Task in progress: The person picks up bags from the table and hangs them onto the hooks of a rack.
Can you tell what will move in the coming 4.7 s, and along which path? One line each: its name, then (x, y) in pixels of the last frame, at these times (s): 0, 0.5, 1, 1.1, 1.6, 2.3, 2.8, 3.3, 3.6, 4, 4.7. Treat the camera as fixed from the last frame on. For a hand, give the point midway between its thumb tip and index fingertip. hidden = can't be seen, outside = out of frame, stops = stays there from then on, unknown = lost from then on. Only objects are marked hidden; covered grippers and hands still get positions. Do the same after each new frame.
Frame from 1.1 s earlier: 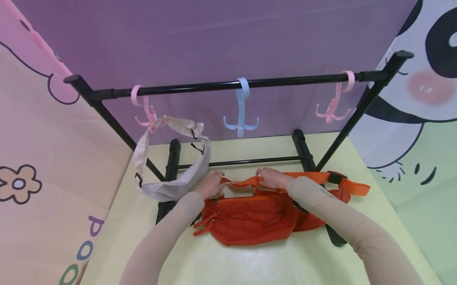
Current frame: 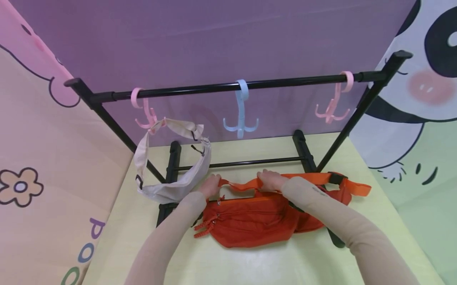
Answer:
large orange waist bag with zipper pulls: (249, 221) (249, 221) (249, 221) (249, 222) (249, 222) (249, 219) (247, 212) (247, 205) (249, 196) (250, 190) (251, 182)
left hand: (221, 184) (222, 183) (221, 173) (221, 173) (225, 172) (229, 173) (227, 171) (226, 164) (227, 159) (228, 151) (227, 136)
right hand: (261, 185) (259, 183) (255, 179) (255, 178) (254, 171) (257, 170) (260, 165) (263, 156) (265, 150) (269, 139) (269, 120)

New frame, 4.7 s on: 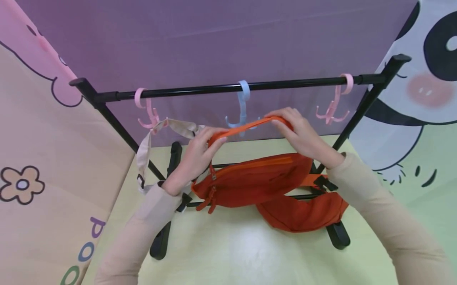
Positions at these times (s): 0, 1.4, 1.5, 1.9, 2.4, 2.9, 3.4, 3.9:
large orange waist bag with zipper pulls: (252, 181) (250, 172) (249, 172) (248, 174) (246, 175) (246, 176) (244, 171) (246, 167)
right hand: (269, 120) (259, 112) (258, 113) (258, 116) stops

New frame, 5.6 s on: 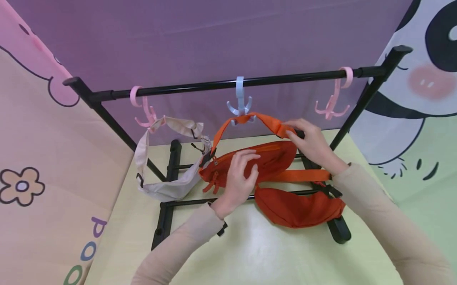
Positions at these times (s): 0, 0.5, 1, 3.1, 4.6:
left hand: (259, 161) (276, 175) (286, 184) (288, 181) (290, 186)
right hand: (286, 129) (303, 140) (312, 157) unknown

